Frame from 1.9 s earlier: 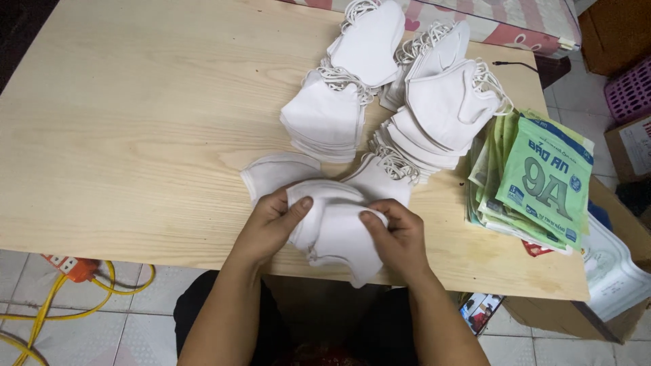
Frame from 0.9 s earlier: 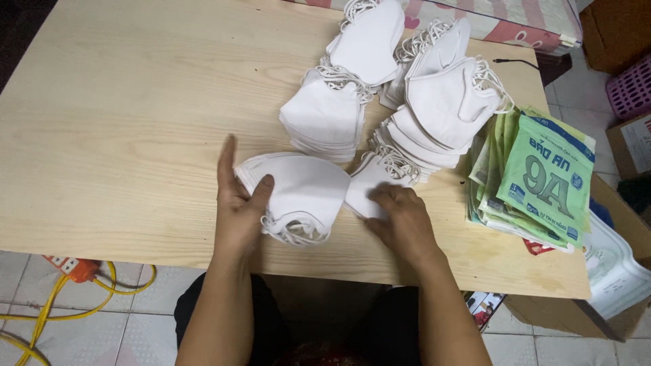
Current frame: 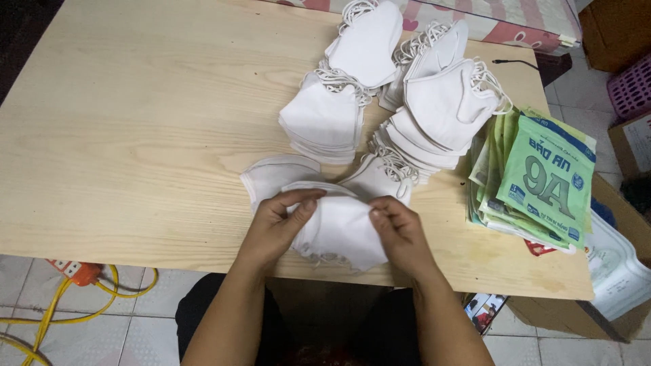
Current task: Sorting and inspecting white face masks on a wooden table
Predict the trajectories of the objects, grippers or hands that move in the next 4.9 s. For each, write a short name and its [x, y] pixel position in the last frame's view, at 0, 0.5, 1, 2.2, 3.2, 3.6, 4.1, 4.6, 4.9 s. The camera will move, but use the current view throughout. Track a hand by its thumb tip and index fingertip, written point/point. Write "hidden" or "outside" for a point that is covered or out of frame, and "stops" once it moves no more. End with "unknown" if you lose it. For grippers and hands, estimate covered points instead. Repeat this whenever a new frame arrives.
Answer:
stack of white face masks: [323, 219] [308, 211] [300, 197] [330, 206] [349, 211] [328, 177] [316, 186] [340, 209] [359, 230]
white face mask: [374, 181] [374, 181] [370, 189] [403, 234] [349, 211] hidden hidden hidden hidden
white face mask: hidden hidden hidden hidden hidden hidden [374, 199] [368, 242] [368, 238]
left hand: [313, 200]/[323, 193] [283, 186]/[288, 182] [279, 173]/[285, 172] [307, 188]/[320, 179] [323, 197]/[333, 193] [287, 149]/[296, 139] [285, 161]/[297, 154] [333, 191]/[348, 189] [343, 201]/[359, 195]
right hand: [378, 212]/[367, 208] [360, 214]/[365, 194] [367, 216]/[364, 196] [430, 200]/[429, 192] [389, 192]/[388, 185] [361, 211]/[365, 198] [372, 200]/[375, 194] [374, 215]/[374, 210] [365, 214]/[368, 215]

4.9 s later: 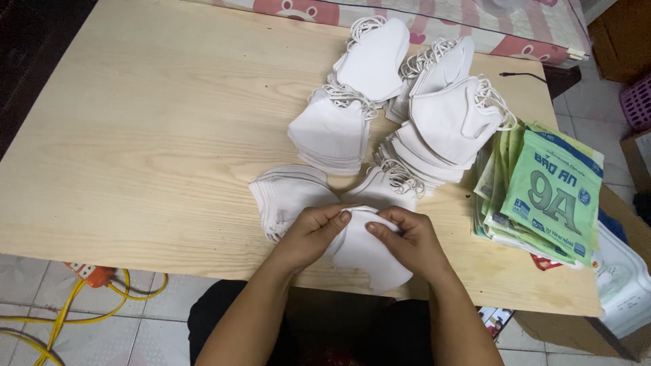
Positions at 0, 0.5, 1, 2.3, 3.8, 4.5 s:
stack of white face masks: [364, 242] [353, 215] [318, 198] [365, 246] [322, 198] [370, 243]
white face mask: [372, 250] [353, 215] hidden hidden hidden hidden
white face mask: [378, 190] [378, 190] [380, 201] [374, 253] hidden hidden
white face mask: hidden hidden hidden [379, 191] [383, 207] [375, 248]
left hand: [349, 214]/[364, 208] [329, 198]/[340, 196] [281, 171]/[289, 161] [352, 215]/[368, 207] [287, 177]/[294, 165] [348, 214]/[365, 208]
right hand: [370, 227]/[373, 228] [398, 203]/[396, 201] [374, 213]/[369, 205] [375, 226]/[379, 219] [403, 199]/[402, 196] [384, 223]/[387, 215]

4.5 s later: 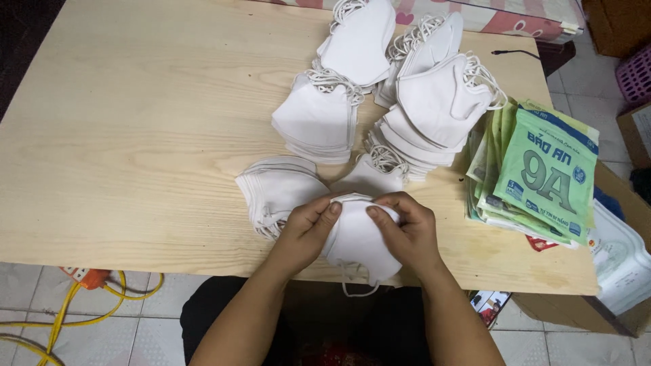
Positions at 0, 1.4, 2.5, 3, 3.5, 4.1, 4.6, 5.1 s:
stack of white face masks: [359, 234] [297, 187] [355, 244] [345, 223] [296, 196] [299, 195] [305, 198] [340, 216]
white face mask: [366, 180] [369, 187] [360, 254] [345, 223] hidden hidden hidden hidden
white face mask: hidden hidden [369, 181] [369, 181] [369, 181] [370, 185] [385, 187] [373, 252]
left hand: [335, 205]/[353, 198] [249, 165]/[257, 154] [340, 213]/[357, 203] [321, 209]/[327, 203] [253, 171]/[261, 159] [259, 168]/[266, 160] [268, 172]/[275, 164] [333, 206]/[344, 191]
right hand: [374, 212]/[377, 204] [358, 204]/[360, 202] [367, 223]/[370, 213] [394, 192]/[391, 191] [360, 210]/[357, 200] [367, 208]/[365, 201] [415, 183]/[411, 176] [374, 239]/[380, 234]

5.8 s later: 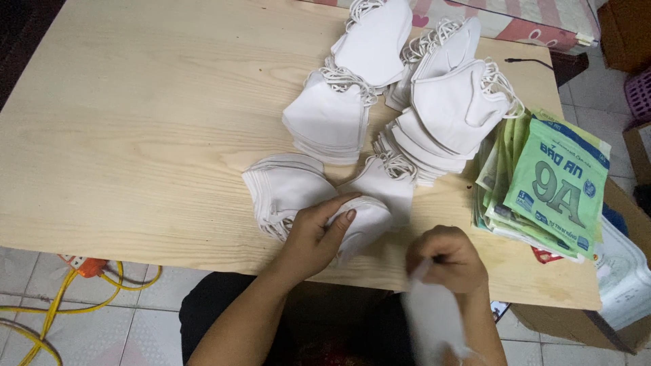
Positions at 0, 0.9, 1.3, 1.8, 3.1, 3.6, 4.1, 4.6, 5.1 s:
stack of white face masks: [361, 224] [367, 249] [347, 219] [299, 188] [334, 194] [365, 241] [296, 187] [322, 202] [359, 240]
white face mask: [435, 317] [375, 255] [350, 218] hidden hidden hidden hidden hidden hidden
white face mask: [384, 187] [384, 187] [384, 187] [384, 187] [399, 249] [377, 261] hidden hidden hidden
white face mask: hidden hidden hidden hidden [376, 194] [376, 194] [376, 194] [421, 200] [376, 256]
left hand: [348, 210]/[362, 196] [361, 226]/[370, 220] [320, 201]/[327, 203] [256, 163]/[251, 144] [328, 207]/[331, 188] [366, 236]/[375, 229] [244, 161]/[257, 163] [282, 181]/[288, 176] [352, 229]/[359, 232]
right hand: [407, 270]/[420, 272] [377, 227]/[379, 227] [398, 208]/[399, 206] [368, 216]/[367, 201] [421, 228]/[432, 217] [371, 240]/[384, 224] [359, 233]/[361, 202] [445, 196]/[456, 189] [389, 238]/[396, 230]

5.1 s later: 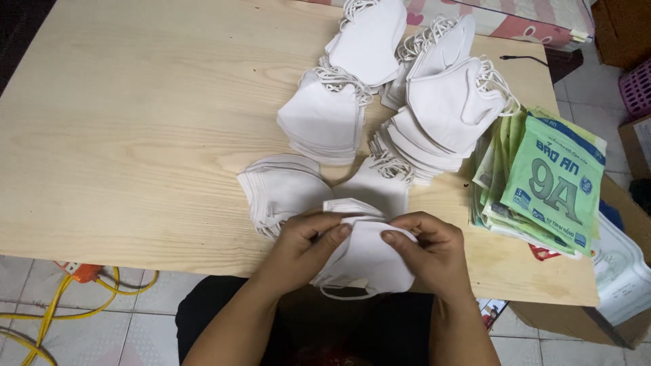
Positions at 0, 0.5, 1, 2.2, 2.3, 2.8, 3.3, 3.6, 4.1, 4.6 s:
stack of white face masks: [356, 239] [355, 238] [301, 198] [318, 204] [327, 211] [347, 229] [330, 204] [304, 190] [311, 196] [337, 213]
white face mask: [376, 187] [376, 187] [376, 187] [341, 244] [338, 242] [331, 241] hidden hidden hidden hidden
white face mask: hidden hidden hidden [371, 187] [371, 187] [371, 187] [371, 187] [371, 187] [370, 205] [368, 255]
left hand: [348, 228]/[356, 232] [355, 225]/[366, 221] [256, 167]/[268, 162] [301, 186]/[313, 177] [313, 194]/[326, 188] [329, 207]/[345, 205] [306, 188]/[314, 182] [263, 167]/[271, 160] [277, 173]/[284, 162] [325, 198]/[341, 191]
right hand: [386, 237]/[392, 228] [380, 233]/[383, 224] [364, 217]/[361, 199] [375, 224]/[376, 216] [369, 221]/[369, 214] [362, 216]/[361, 209] [383, 195]/[384, 190] [364, 220]/[361, 202] [381, 199]/[382, 198] [385, 228]/[390, 221]

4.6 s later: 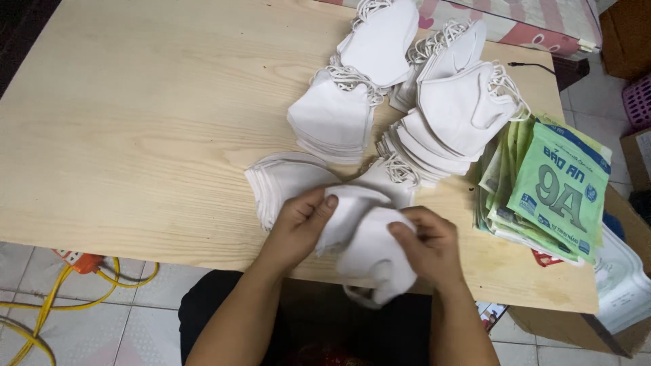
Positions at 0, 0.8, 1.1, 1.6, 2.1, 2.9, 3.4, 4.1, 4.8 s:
stack of white face masks: [346, 211] [342, 203] [304, 185] [322, 191] [353, 212] [362, 226] [303, 185] [345, 208] [367, 238]
white face mask: [379, 254] [345, 202] hidden hidden hidden hidden hidden hidden hidden
white face mask: [387, 181] [387, 181] [387, 181] [394, 193] [380, 254] [363, 227] hidden hidden hidden
white face mask: hidden hidden hidden hidden [385, 183] [385, 183] [385, 183] [436, 218] [372, 241]
left hand: [335, 196]/[350, 190] [311, 183]/[316, 188] [262, 162]/[269, 152] [286, 168]/[294, 156] [341, 207]/[352, 197] [338, 218]/[343, 205] [260, 164]/[266, 154] [316, 192]/[324, 177] [347, 214]/[362, 204]
right hand: [392, 228]/[398, 221] [392, 201]/[394, 192] [366, 214]/[366, 203] [422, 192]/[418, 190] [391, 237]/[396, 228] [404, 203]/[399, 201] [374, 216]/[370, 209] [478, 219]/[486, 213] [387, 217]/[388, 210]

